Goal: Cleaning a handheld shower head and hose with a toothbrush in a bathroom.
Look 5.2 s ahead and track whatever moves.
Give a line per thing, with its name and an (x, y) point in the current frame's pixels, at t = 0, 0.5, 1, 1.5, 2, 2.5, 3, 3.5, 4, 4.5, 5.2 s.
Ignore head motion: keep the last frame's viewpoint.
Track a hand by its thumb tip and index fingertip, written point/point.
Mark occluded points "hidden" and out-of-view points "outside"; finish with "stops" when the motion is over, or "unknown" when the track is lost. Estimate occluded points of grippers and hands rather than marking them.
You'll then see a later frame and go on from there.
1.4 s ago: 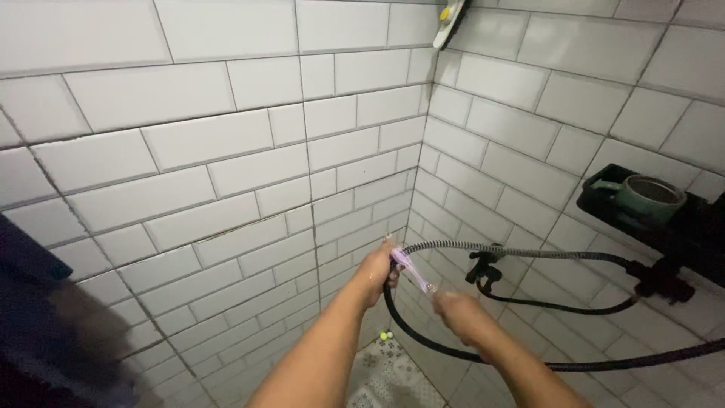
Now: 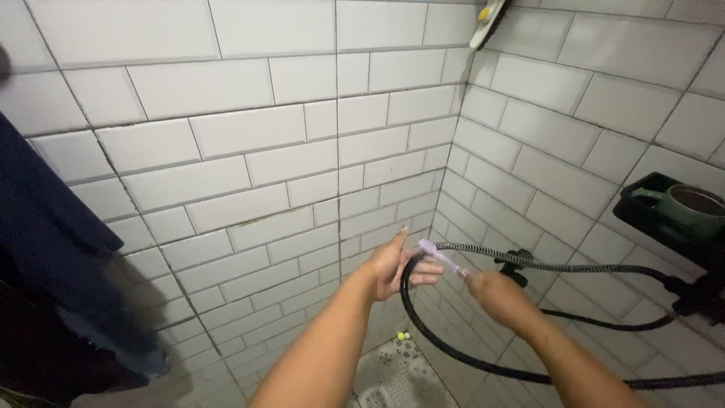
purple and white toothbrush: (447, 262) (444, 251) (428, 258) (453, 248) (437, 260) (467, 266) (445, 275) (487, 279) (594, 317) (642, 328) (507, 303)
black ribbed shower hose: (404, 292) (407, 285) (403, 288) (410, 290) (408, 297) (405, 302) (414, 282) (561, 340) (484, 350) (515, 344) (421, 328)
left hand: (401, 227)/(432, 257) (387, 231)/(424, 245) (387, 232)/(423, 247) (394, 224)/(433, 240) (397, 232)/(422, 241) (396, 234)/(432, 250) (409, 243)/(422, 245) (410, 252)/(420, 252) (574, 282)/(561, 259) (580, 301)/(571, 309) (445, 276)/(449, 290)
right hand: (463, 273)/(479, 302) (460, 266)/(466, 297) (446, 268)/(465, 294) (471, 264)/(473, 291) (453, 282)/(455, 310) (482, 289)/(473, 315) (463, 292)/(460, 325) (498, 300)/(492, 324) (608, 342)/(592, 363) (651, 352)/(636, 373) (519, 325)/(501, 340)

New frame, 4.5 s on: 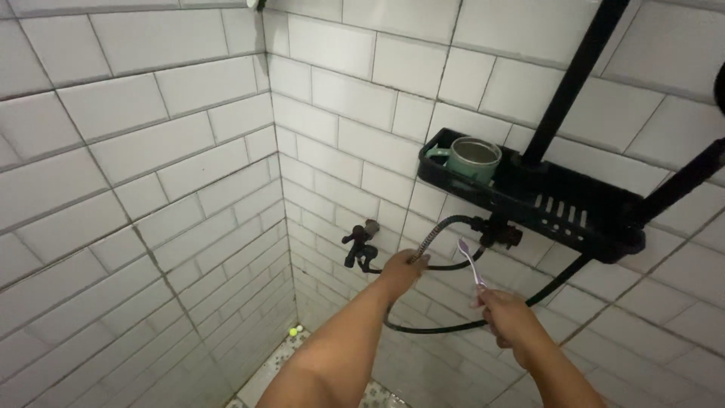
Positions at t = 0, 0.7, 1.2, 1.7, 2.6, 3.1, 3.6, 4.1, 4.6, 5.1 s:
purple and white toothbrush: (473, 269) (357, 292) (285, 344) (270, 401) (264, 351) (246, 352) (238, 370) (314, 389) (281, 378) (286, 389)
black ribbed shower hose: (387, 317) (283, 350) (221, 326) (258, 338) (235, 328) (251, 319) (261, 319) (274, 316) (279, 312) (279, 312)
left hand: (428, 258)/(425, 266) (296, 283)/(303, 296) (208, 286)/(237, 282) (251, 313)/(264, 313) (228, 290)/(249, 292) (241, 280)/(259, 280) (250, 280)/(266, 281) (253, 274)/(266, 279) (255, 285)/(258, 290) (244, 281)/(252, 289)
right hand: (482, 288)/(476, 309) (371, 312)/(359, 333) (298, 374)/(296, 403) outside (283, 378)/outside (260, 378)/outside (251, 390)/outside outside outside outside

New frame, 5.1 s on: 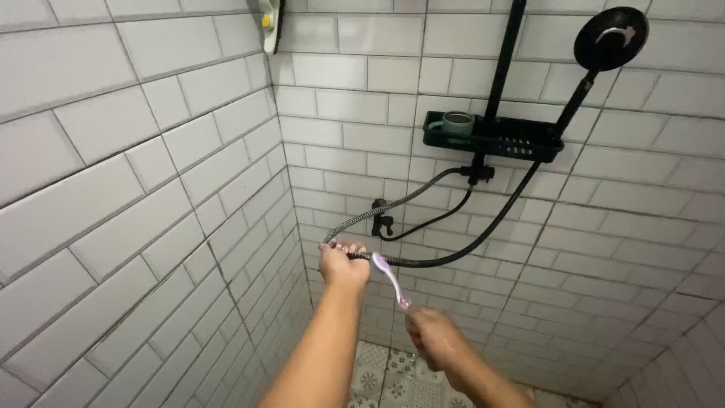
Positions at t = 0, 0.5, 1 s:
purple and white toothbrush: (395, 284) (458, 274) (450, 277)
right hand: (412, 306)/(417, 334) (464, 291)/(464, 319) (460, 295)/(464, 319)

